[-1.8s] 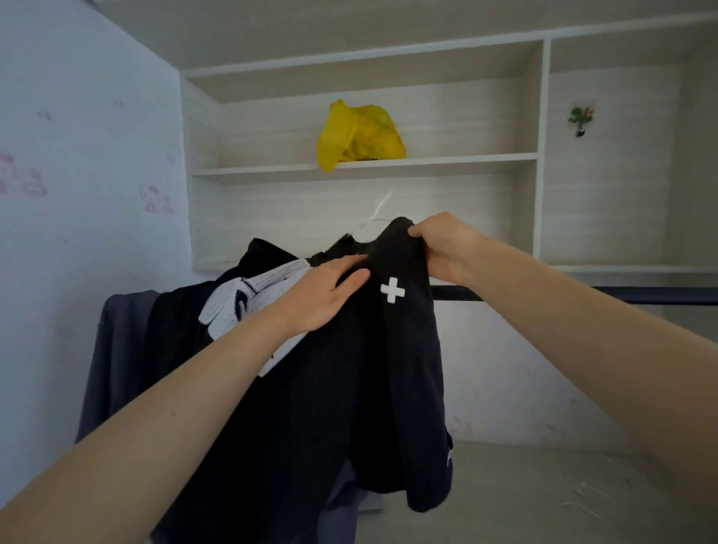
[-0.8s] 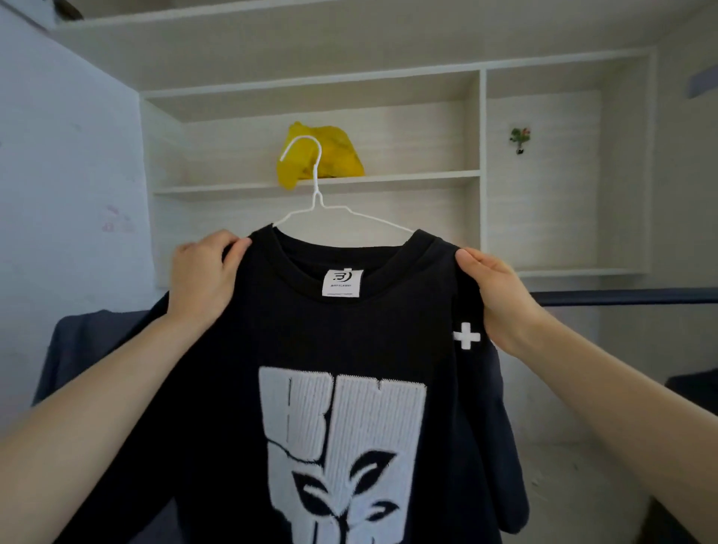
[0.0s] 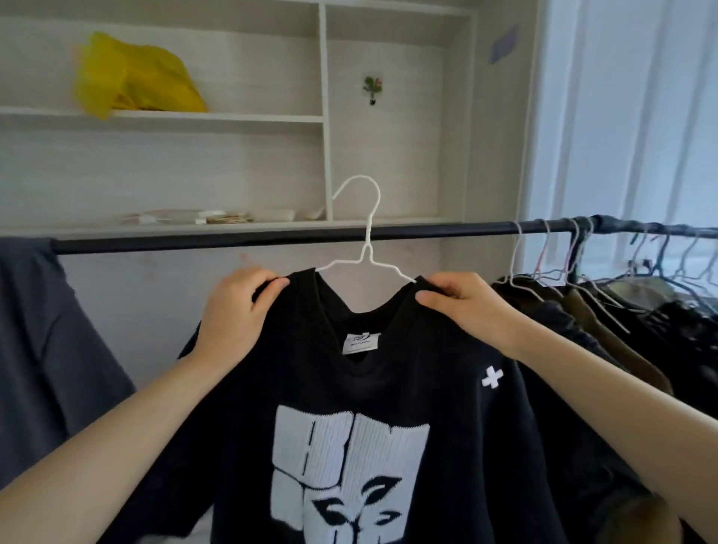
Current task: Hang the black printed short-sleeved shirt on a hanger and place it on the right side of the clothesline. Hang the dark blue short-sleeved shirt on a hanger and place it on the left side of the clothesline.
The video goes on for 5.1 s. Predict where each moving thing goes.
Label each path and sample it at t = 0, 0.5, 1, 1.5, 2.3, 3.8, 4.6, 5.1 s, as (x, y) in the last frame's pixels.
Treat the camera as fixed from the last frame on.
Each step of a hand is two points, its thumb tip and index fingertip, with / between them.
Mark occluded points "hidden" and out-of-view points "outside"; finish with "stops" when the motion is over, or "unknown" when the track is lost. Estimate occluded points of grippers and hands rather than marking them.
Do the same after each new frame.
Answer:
black T-shirt with white leaf print on white hanger: (353, 432) (449, 421) (477, 399) (485, 416) (475, 422) stops
dark blue T-shirt on lavender hanger: (45, 370) (45, 370) (45, 370) (45, 370) (45, 370) outside outside outside
left hand: (284, 280)/(283, 286) (385, 278)/(384, 282) (425, 273)/(429, 276) (431, 292)/(435, 292) (354, 346)/(363, 339) outside outside outside
right hand: (417, 292)/(412, 303) (539, 295)/(532, 304) (546, 292)/(541, 302) (530, 312)/(534, 315) (461, 369)/(453, 363) (0, 216)/(18, 238) (15, 213)/(33, 225) outside

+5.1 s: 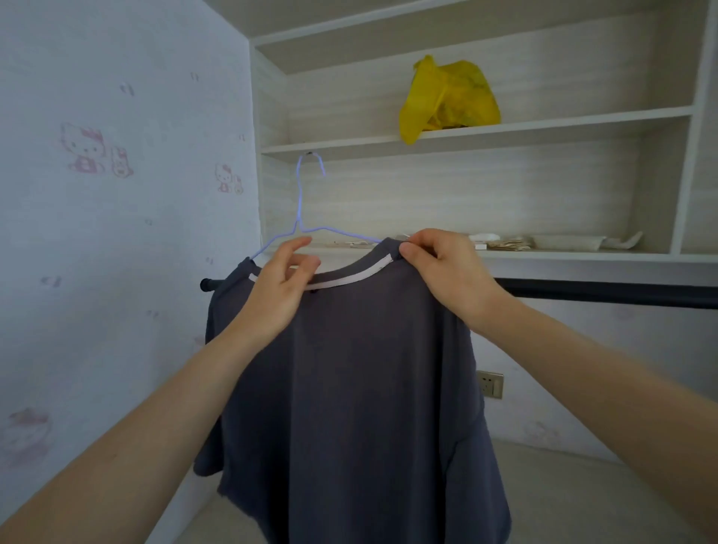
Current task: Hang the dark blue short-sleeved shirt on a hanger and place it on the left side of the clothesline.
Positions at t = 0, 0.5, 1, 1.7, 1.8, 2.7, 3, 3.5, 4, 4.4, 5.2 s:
dark blue T-shirt on lavender hanger: (353, 409) (343, 511) outside outside hidden hidden hidden hidden hidden hidden hidden
left hand: (314, 254)/(316, 238) (302, 302)/(304, 297) (394, 354)/(399, 367) outside outside outside unknown
right hand: (406, 240)/(393, 254) (444, 313)/(429, 321) (650, 400)/(626, 403) outside unknown

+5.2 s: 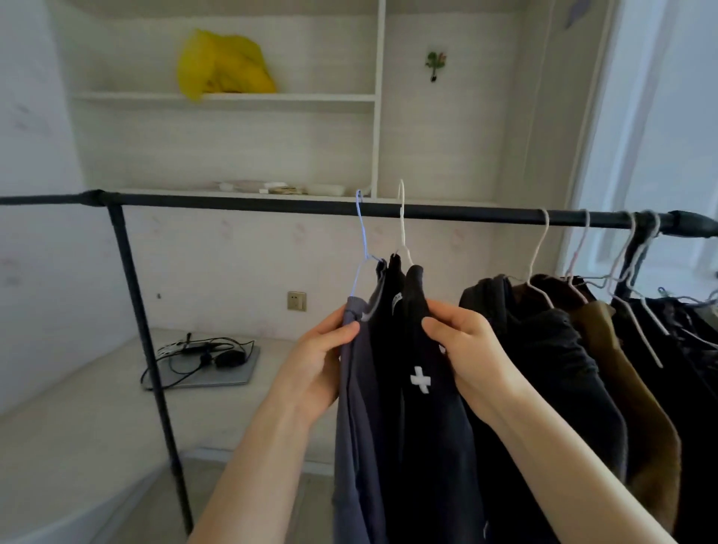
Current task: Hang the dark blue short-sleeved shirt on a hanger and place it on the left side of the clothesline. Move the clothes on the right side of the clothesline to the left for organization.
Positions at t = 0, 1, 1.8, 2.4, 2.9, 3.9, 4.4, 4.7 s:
black T-shirt with white leaf print on white hanger: (426, 415) (210, 359) (193, 372) (196, 382) (188, 387) stops
dark blue T-shirt on lavender hanger: (361, 426) (106, 345) (65, 355) (59, 370) (51, 388) hidden hidden hidden
dark grey hooded top on pale pink hanger: (550, 393) (550, 393) (550, 393) (550, 393) (550, 393) (550, 393) (578, 520) (545, 478)
brown jacket on pink hanger: (639, 415) (639, 415) (639, 415) (639, 415) (639, 415) (639, 415) outside (658, 518)
left hand: (361, 331)/(374, 306) (112, 284)/(139, 266) (67, 293)/(81, 275) (57, 300)/(76, 281) (41, 312)/(47, 281) (517, 399)/(510, 376) (606, 416)/(574, 351) (567, 384)/(548, 335)
right hand: (425, 326)/(401, 310) (168, 283)/(146, 276) (134, 294)/(109, 287) (134, 305)/(113, 300) (132, 331)/(144, 317) (611, 383)/(598, 349) (672, 417)/(662, 373) (641, 384)/(632, 346)

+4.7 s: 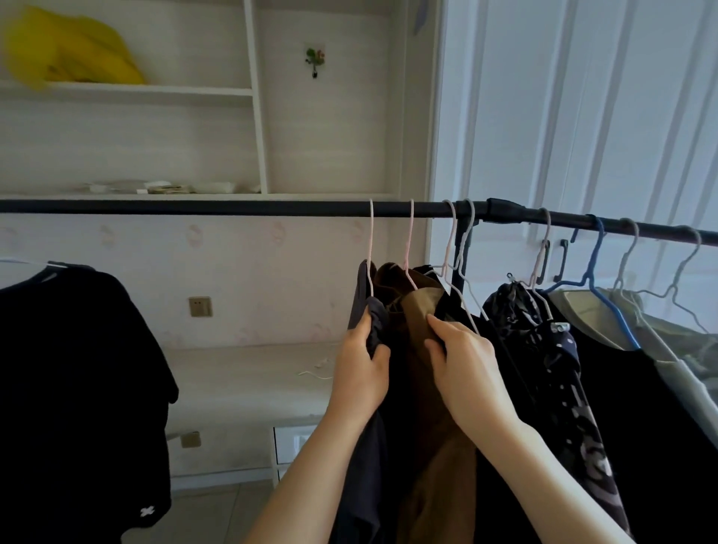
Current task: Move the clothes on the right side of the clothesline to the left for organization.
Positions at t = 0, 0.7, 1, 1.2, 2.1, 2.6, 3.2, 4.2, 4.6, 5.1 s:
dark grey hooded top on pale pink hanger: (365, 426) (299, 380) (227, 380) (168, 377) (21, 391) (22, 386) (35, 386) (70, 373) hidden hidden
brown jacket on pink hanger: (438, 437) (392, 377) (330, 374) (269, 373) (125, 384) (142, 379) (146, 383) (140, 394) stops
left hand: (382, 343)/(372, 304) (281, 315)/(288, 287) (203, 306)/(212, 276) (135, 307)/(151, 278) outside outside outside/(14, 287) (47, 314)/(61, 288) unknown
right hand: (430, 333)/(429, 304) (397, 301)/(392, 292) (326, 294)/(324, 283) (261, 287)/(267, 267) (88, 293)/(102, 276) (85, 298)/(101, 278) (75, 304)/(82, 289) (244, 286)/(268, 268) (433, 339)/(470, 319) (463, 354)/(461, 325)

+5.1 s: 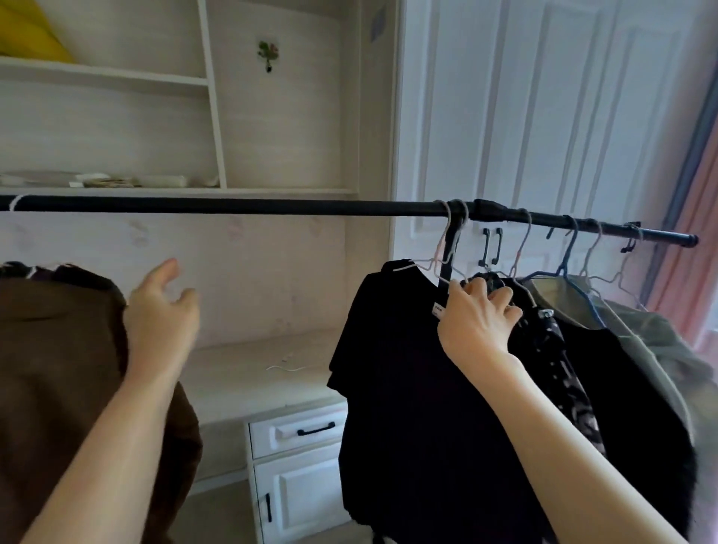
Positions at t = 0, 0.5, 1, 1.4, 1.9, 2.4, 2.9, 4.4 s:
black top on pink hanger: (426, 409) (455, 427) (447, 406) (383, 413) (336, 413) (339, 349) (323, 338) (75, 387)
black sweatshirt with white lettering on white hanger: hidden (525, 440) (506, 412) (454, 397) (426, 378) (405, 339) (398, 326) (210, 372)
left hand: (196, 285)/(183, 253) (478, 319)/(471, 318) (477, 321)/(463, 300) (400, 296)/(399, 274) (357, 274)/(360, 256) (345, 266)/(348, 251) (314, 260)/(311, 247) (80, 288)/(87, 274)
right hand: (462, 316)/(455, 295) (497, 322)/(466, 286) (513, 320)/(494, 282) (511, 287)/(478, 255) (466, 262)/(443, 246) (436, 254)/(420, 245) (425, 246)/(405, 245) (195, 274)/(187, 281)

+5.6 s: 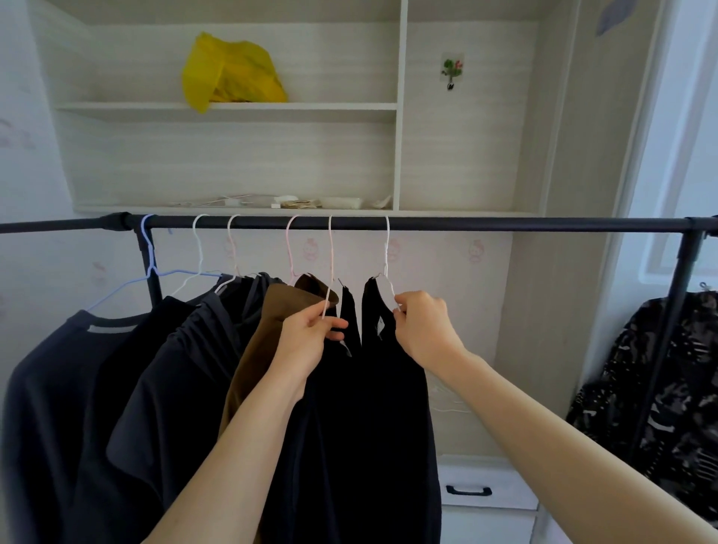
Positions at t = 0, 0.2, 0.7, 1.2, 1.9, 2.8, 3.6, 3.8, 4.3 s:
black top on pink hanger: (314, 437) (314, 440) (297, 426) stops
black sweatshirt with white lettering on white hanger: (390, 426) (391, 433) (373, 421) stops
camouflage patterned jacket on pink hanger: (656, 404) (656, 404) (656, 404) (656, 404) outside outside (685, 534) (568, 508) (473, 464)
black garment on blue hanger: outside outside outside outside outside outside outside outside (662, 517)
left hand: (328, 316)/(327, 299) (328, 320)/(316, 295) (413, 283)/(414, 253) (685, 331)/(688, 310) outside outside (673, 375)/(691, 382) (531, 360)/(562, 345) (482, 339)/(511, 317)
right hand: (408, 314)/(400, 322) (395, 314)/(393, 301) (500, 300)/(499, 287) outside outside outside outside outside (591, 359)/(582, 369)

